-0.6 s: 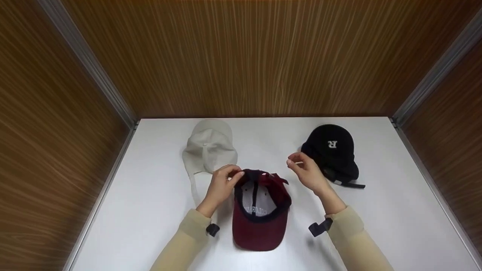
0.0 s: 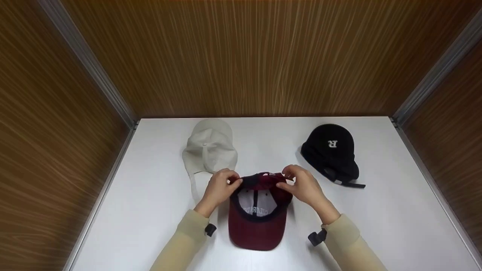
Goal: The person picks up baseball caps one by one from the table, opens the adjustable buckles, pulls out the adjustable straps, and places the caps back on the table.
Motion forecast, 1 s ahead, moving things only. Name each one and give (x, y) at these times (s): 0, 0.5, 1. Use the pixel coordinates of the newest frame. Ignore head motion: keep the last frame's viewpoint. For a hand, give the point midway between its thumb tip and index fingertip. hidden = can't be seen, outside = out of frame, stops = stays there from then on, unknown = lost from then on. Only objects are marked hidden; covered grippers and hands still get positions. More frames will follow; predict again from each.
left hand: (245, 179) (245, 182) (246, 190)

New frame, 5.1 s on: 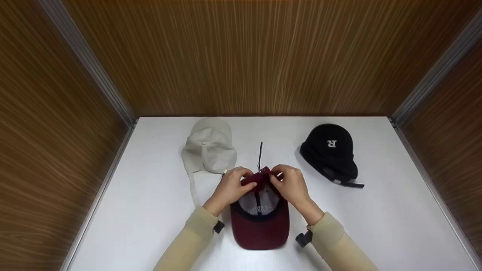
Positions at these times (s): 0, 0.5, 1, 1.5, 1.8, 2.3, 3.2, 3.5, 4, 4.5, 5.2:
left hand: (259, 177) (261, 180) (261, 177) (260, 177) (258, 178) (254, 180) (244, 170) (244, 168) (246, 174) (244, 174) (241, 167)
right hand: (275, 173) (271, 171) (271, 171) (271, 170) (273, 168) (278, 166) (283, 163) (283, 163) (282, 164) (284, 166) (292, 179)

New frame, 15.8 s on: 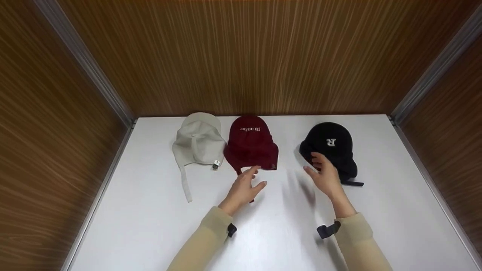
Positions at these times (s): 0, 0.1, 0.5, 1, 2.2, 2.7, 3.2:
black baseball cap with R logo: (330, 151) (330, 151) (330, 151) (330, 150) (317, 160) (312, 172) (310, 175)
left hand: (267, 172) (270, 173) (281, 175) (289, 176) (300, 171) (297, 165) (290, 161)
right hand: (312, 158) (317, 158) (329, 155) (336, 156) (335, 153) (333, 155) (325, 155)

